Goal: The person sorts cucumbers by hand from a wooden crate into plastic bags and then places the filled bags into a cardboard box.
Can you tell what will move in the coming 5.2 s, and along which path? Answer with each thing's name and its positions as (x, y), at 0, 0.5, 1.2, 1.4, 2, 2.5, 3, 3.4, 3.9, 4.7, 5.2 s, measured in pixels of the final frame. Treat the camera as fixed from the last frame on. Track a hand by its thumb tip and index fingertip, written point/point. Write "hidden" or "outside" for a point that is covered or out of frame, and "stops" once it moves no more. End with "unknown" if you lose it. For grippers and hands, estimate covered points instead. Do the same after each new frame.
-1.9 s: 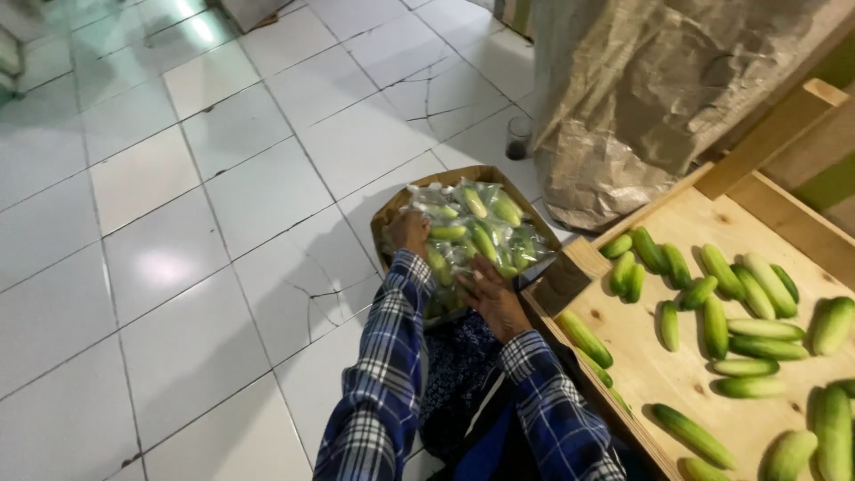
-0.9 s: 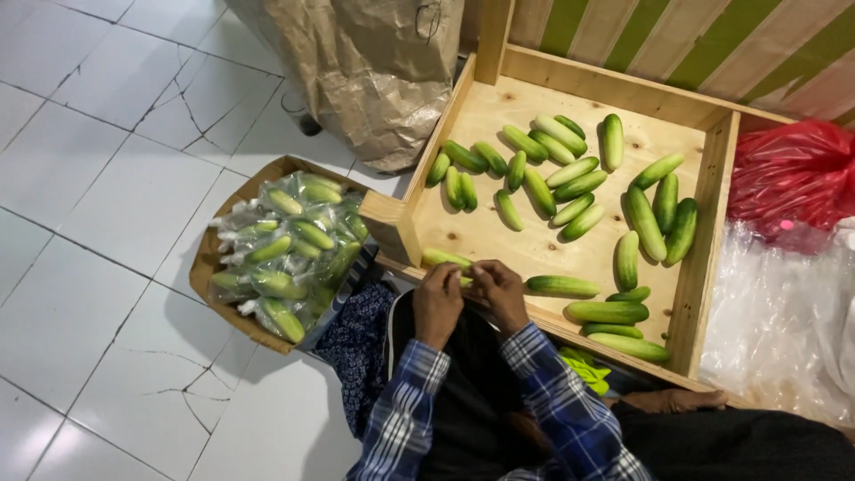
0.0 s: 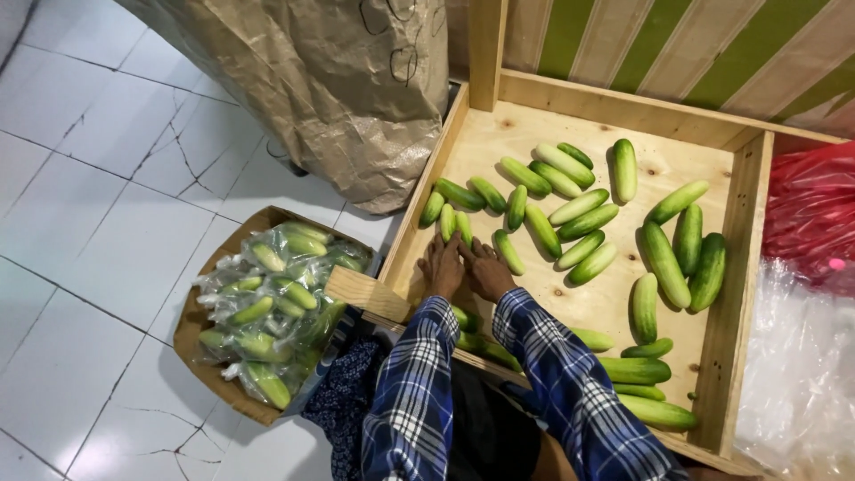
pale green cucumber: (448, 223) (475, 255) (522, 305) (534, 315) (578, 350) (569, 356) (550, 343) (553, 364) (597, 411) (603, 424) (609, 424)
small green cucumber: (464, 228) (491, 257) (534, 301) (533, 308) (551, 332) stops
neon yellow-green cloth: (575, 460) (575, 460) (575, 460) (575, 460) (575, 460) (584, 447) (571, 430) (640, 456) outside outside outside
left hand: (457, 260)/(459, 230) (481, 279)/(473, 257) (516, 328)/(522, 323) (524, 339)/(531, 332) (574, 377)/(560, 340) (578, 371)/(563, 346) (550, 350)/(539, 321) (545, 366)/(548, 345) (585, 408)/(599, 392) (586, 414)/(604, 396) (584, 419)/(603, 399)
right hand: (469, 276)/(456, 242) (492, 305)/(481, 275) (526, 338)/(524, 315) (538, 323)/(537, 316) (595, 349)/(593, 341) (576, 431)/(598, 423) (570, 431)/(576, 406) (632, 445)/(655, 427) (626, 464)/(654, 444) outside/(644, 462) outside/(655, 469)

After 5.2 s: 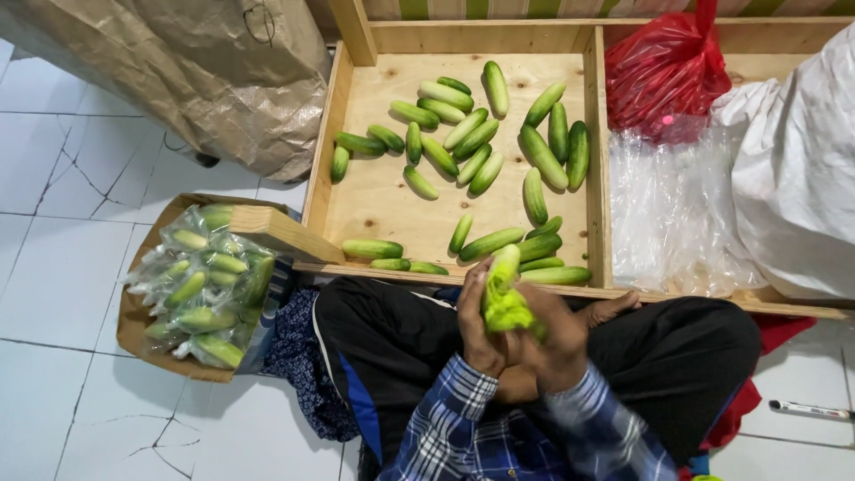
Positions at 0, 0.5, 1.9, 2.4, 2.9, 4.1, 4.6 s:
pale green cucumber: (502, 274) (504, 281) (508, 280) (491, 286) (476, 284) (631, 227) (634, 226)
neon yellow-green cloth: (508, 307) (517, 292) (518, 301) (526, 312) (517, 314) hidden (527, 309)
left hand: (479, 273)/(494, 257) (490, 274)/(505, 270) (493, 272)/(510, 275) (475, 261)/(493, 261) (458, 269)/(479, 265) (648, 229)/(626, 233) (651, 225)/(628, 226)
right hand: (522, 307)/(524, 280) (526, 294)/(523, 269) (523, 308)/(526, 282) (520, 321)/(527, 298) (508, 333)/(508, 314) (610, 267)/(615, 258) (647, 242)/(655, 236)

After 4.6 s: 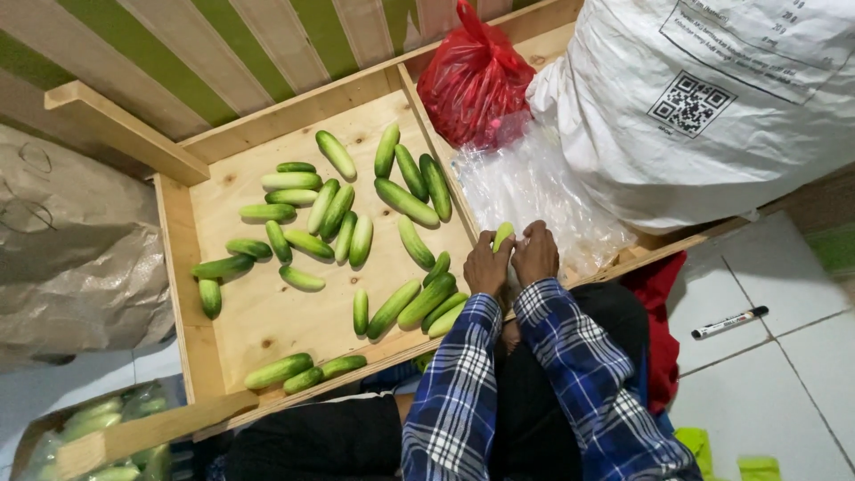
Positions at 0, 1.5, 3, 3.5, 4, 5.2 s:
pale green cucumber: (502, 238) (426, 295) (368, 352) (362, 368) (403, 350) (434, 331)
small clear plastic bag: (524, 224) (451, 268) (398, 330) (377, 334) (350, 344) (371, 338)
left hand: (513, 234)/(499, 237) (442, 298)/(414, 278) (367, 343)/(360, 320) (366, 370)/(350, 337) (337, 366)/(356, 328) (396, 356)/(394, 353)
right hand: (523, 243)/(527, 235) (439, 275)/(449, 250) (406, 318)/(410, 312) (391, 352)/(384, 341) (417, 333)/(395, 336) (417, 349)/(432, 338)

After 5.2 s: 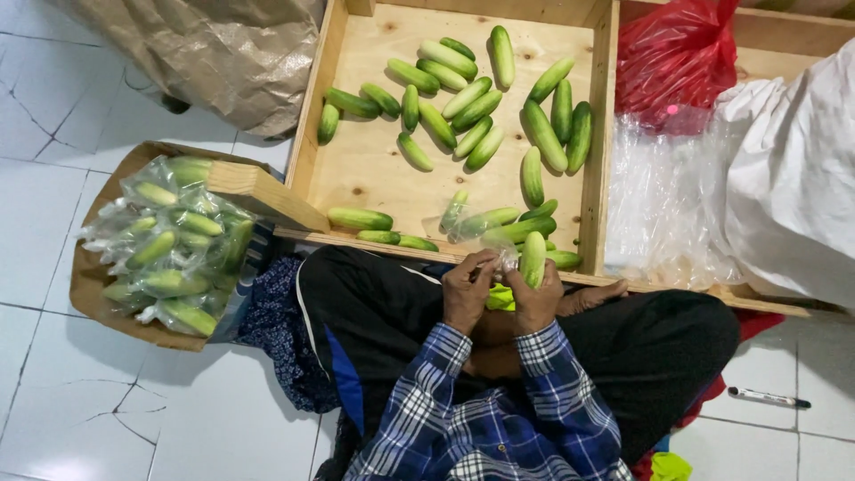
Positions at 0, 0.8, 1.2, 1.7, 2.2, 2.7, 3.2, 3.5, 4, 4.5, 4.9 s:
pale green cucumber: (533, 261) (535, 259) (529, 258) (533, 259) (517, 263) (523, 252) (516, 237) (505, 242) (543, 244) (526, 242) (534, 238)
small clear plastic bag: (478, 235) (471, 232) (469, 232) (478, 225) (479, 227) (499, 242) (513, 233) (504, 237) (545, 238) (528, 236) (535, 233)
left hand: (500, 261)/(499, 257) (463, 253)/(464, 246) (462, 245)/(464, 240) (481, 223)/(482, 219) (495, 227)/(497, 223) (514, 233)/(517, 229) (500, 217)/(503, 219) (493, 229)/(496, 193) (535, 234)/(530, 227) (516, 227)/(505, 228) (518, 235)/(505, 236)
right hand: (509, 267)/(527, 265) (509, 263)/(525, 263) (507, 261)/(522, 262) (532, 276)/(546, 247) (512, 277)/(530, 250) (515, 262)/(530, 238) (517, 243)/(512, 243) (527, 241)/(515, 243) (576, 248)/(575, 236) (562, 209)/(571, 204) (632, 200)/(606, 182)

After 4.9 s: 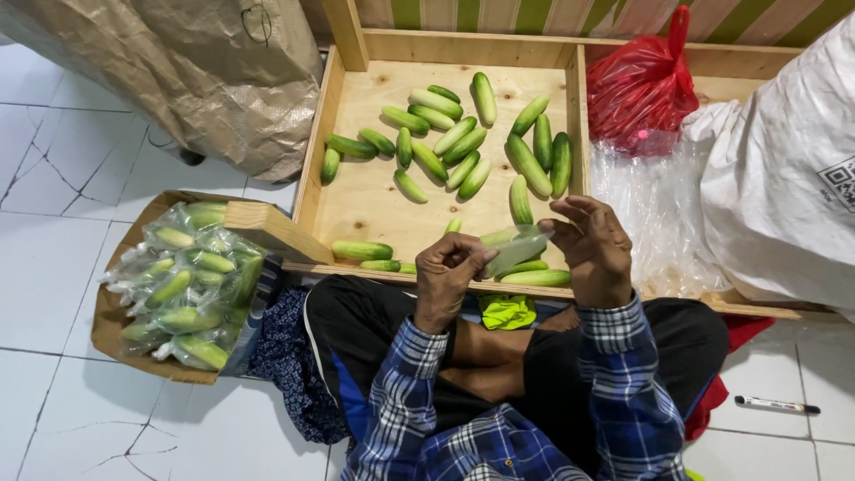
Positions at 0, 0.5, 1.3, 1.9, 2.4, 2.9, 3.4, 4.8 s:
pale green cucumber: (514, 251) (497, 258) (502, 264) (494, 290) (501, 277) (502, 281) (499, 279) (473, 305)
small clear plastic bag: (514, 247) (496, 254) (502, 259) (495, 285) (502, 272) (503, 276) (502, 274) (477, 301)
left hand: (498, 249)/(487, 251) (492, 258)/(478, 243) (496, 243)/(492, 244) (518, 269)/(516, 257) (507, 269)/(511, 258) (521, 254)/(522, 248) (518, 255)/(521, 253) (510, 282)/(514, 279)
right hand: (598, 211)/(575, 197) (517, 239)/(526, 233) (510, 249)/(512, 236) (509, 278)/(508, 246) (517, 265)/(527, 256) (524, 264)/(529, 258) (523, 263)/(532, 257) (511, 288)/(513, 273)

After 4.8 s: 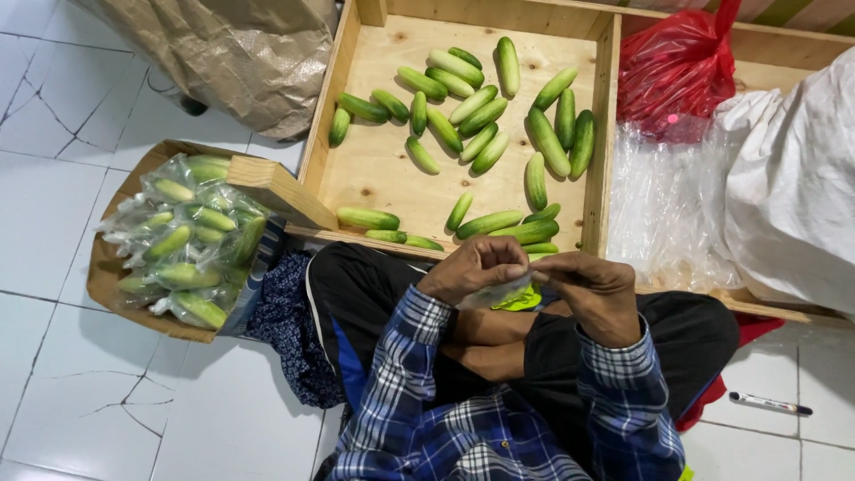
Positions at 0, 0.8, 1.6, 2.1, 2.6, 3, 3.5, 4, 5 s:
pale green cucumber: (489, 291) (489, 301) (495, 263) (492, 244) (480, 255) (480, 254) (475, 245) hidden hidden
small clear plastic bag: (494, 287) (500, 287) (493, 263) (492, 247) (480, 260) (479, 260) (477, 251) (502, 255) (469, 252)
left hand: (532, 271)/(535, 268) (519, 257)/(516, 250) (518, 225)/(525, 217) (494, 255)/(508, 266) (481, 275)/(490, 261) (479, 275)/(490, 267) (497, 270)/(493, 261) (494, 257)/(494, 251) (459, 251)/(462, 242)
right hand: (531, 277)/(534, 262) (530, 261)/(536, 248) (523, 243)/(525, 232) (519, 269)/(519, 258) (519, 302)/(520, 300) (517, 307)/(518, 304) (504, 305)/(503, 300) (506, 260)/(503, 261) (477, 247)/(477, 247)

